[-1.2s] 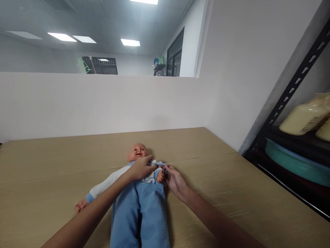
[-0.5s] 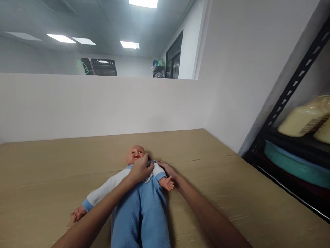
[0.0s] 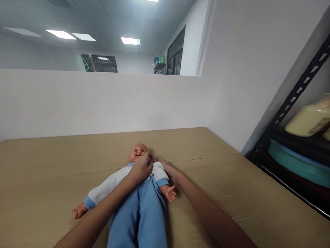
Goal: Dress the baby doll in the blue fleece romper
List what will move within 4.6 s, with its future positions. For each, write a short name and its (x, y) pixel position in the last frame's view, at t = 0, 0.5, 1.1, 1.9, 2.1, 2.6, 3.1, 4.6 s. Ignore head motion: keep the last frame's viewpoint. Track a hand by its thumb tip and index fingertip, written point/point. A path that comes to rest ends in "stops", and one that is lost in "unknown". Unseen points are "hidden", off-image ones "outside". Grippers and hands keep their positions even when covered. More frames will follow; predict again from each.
baby doll in white shirt: (139, 154) (139, 154) (141, 159) (141, 159) (142, 158) (141, 158) (143, 156) (129, 156)
blue fleece romper: (141, 197) (142, 198) (139, 201) (141, 200) (145, 199) (148, 207) (149, 202) (109, 200)
left hand: (149, 162)/(152, 161) (146, 164)/(149, 161) (102, 200)/(103, 189) (120, 185)/(119, 188) (123, 182)/(122, 186) (163, 179)/(164, 167) (171, 159)/(171, 153) (104, 146)/(110, 146)

